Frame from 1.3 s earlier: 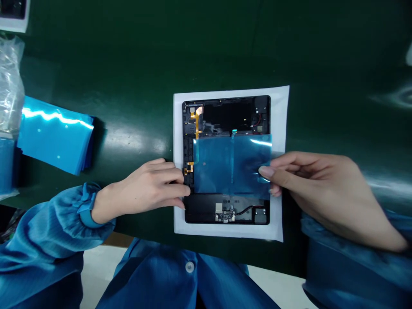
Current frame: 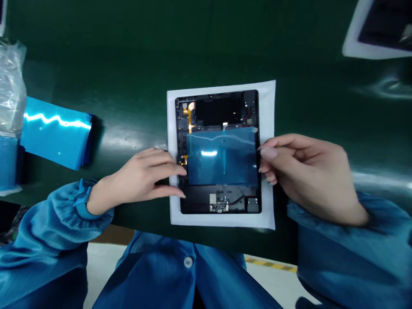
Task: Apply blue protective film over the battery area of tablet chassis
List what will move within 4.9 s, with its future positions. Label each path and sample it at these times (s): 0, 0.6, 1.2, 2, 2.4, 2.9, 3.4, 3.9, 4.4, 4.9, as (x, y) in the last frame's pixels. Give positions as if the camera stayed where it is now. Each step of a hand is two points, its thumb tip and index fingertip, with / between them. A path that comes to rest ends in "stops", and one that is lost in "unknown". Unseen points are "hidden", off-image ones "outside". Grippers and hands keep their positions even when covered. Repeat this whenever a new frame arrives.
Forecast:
black tablet chassis on white sheet: (218, 153) (218, 153) (218, 153) (218, 153) (218, 153) (218, 153) (218, 153) (213, 157) (212, 160) (209, 156)
blue protective film: (222, 157) (235, 150) (204, 163) (200, 168) (198, 173) (209, 172) (212, 195) hidden hidden hidden
left hand: (185, 194)/(185, 172) (220, 151)/(237, 148) (190, 175)/(183, 104) unknown
right hand: (253, 150)/(259, 151) (281, 124)/(277, 140) (196, 153)/(190, 133) (203, 171)/(205, 147) (199, 169)/(205, 141) (230, 146)/(233, 127) (229, 158)/(236, 136) (273, 157)/(254, 160) (255, 149)/(243, 132) (264, 157)/(248, 164)

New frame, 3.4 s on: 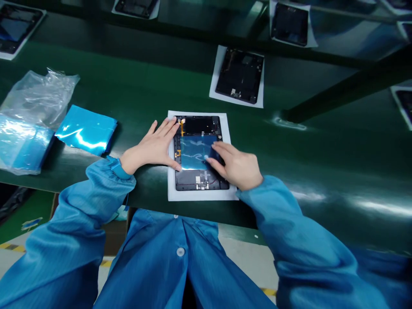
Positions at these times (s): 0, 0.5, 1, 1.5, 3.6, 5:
black tablet chassis on white sheet: (200, 153) (198, 156) (197, 158) (196, 146) (250, 57) (250, 57)
black tablet chassis on white sheet: (240, 76) (240, 76) (240, 76) (240, 76) hidden (197, 171)
left hand: (183, 170)/(178, 123) (193, 142)/(188, 120) (195, 121)/(193, 111) (183, 88)/(181, 97) (144, 89)/(156, 96) (115, 142)/(97, 138)
right hand: (208, 159)/(212, 147) (231, 158)/(223, 162) (222, 154)/(215, 143) (225, 155)/(219, 163) unknown

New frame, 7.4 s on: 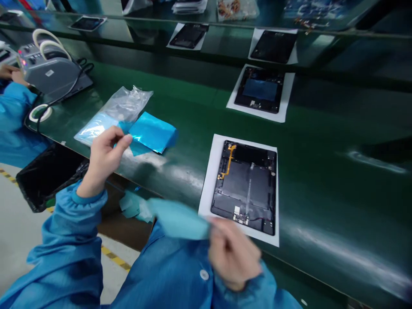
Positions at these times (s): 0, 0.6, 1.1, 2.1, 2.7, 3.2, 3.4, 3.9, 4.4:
blue protective film: (133, 140) (169, 161) (220, 174) (260, 173) (258, 178) (258, 181) stops
left hand: (137, 139)/(126, 146) (170, 169)/(162, 177) (200, 194)/(197, 196) (211, 191)/(215, 186) (224, 193)/(216, 189) (225, 191)/(219, 185) stops

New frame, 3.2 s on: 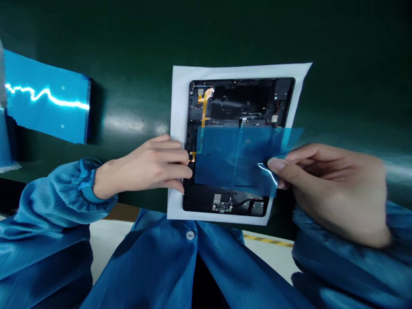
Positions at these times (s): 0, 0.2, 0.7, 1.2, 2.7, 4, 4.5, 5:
blue protective film: (243, 157) (243, 157) (242, 158) (239, 158) (233, 156) (225, 159) (221, 167) (224, 165)
left hand: (190, 191)/(184, 176) (190, 190)/(185, 176) (190, 191)/(184, 176) (190, 190)/(183, 176) (203, 170)/(204, 155) (186, 183)/(197, 106) (187, 185)/(197, 106) (186, 188)/(198, 105)
right hand: (263, 163)/(274, 162) (263, 162)/(274, 163) (262, 163)/(272, 164) (263, 163)/(273, 165) (286, 143)/(282, 143) (195, 193)/(195, 164) (205, 185)/(209, 164) (247, 188)/(241, 176)

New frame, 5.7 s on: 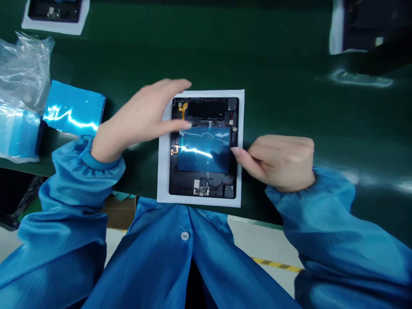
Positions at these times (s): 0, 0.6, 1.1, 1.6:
black tablet chassis on white sheet: (204, 148) (206, 152) (203, 151) (198, 124)
left hand: (194, 131)/(195, 92) (207, 100)/(206, 98) (216, 94)/(211, 98) (187, 24)/(181, 36)
right hand: (230, 153)/(247, 167) (234, 138)/(238, 146) (236, 136)/(238, 146) (233, 126)/(228, 138)

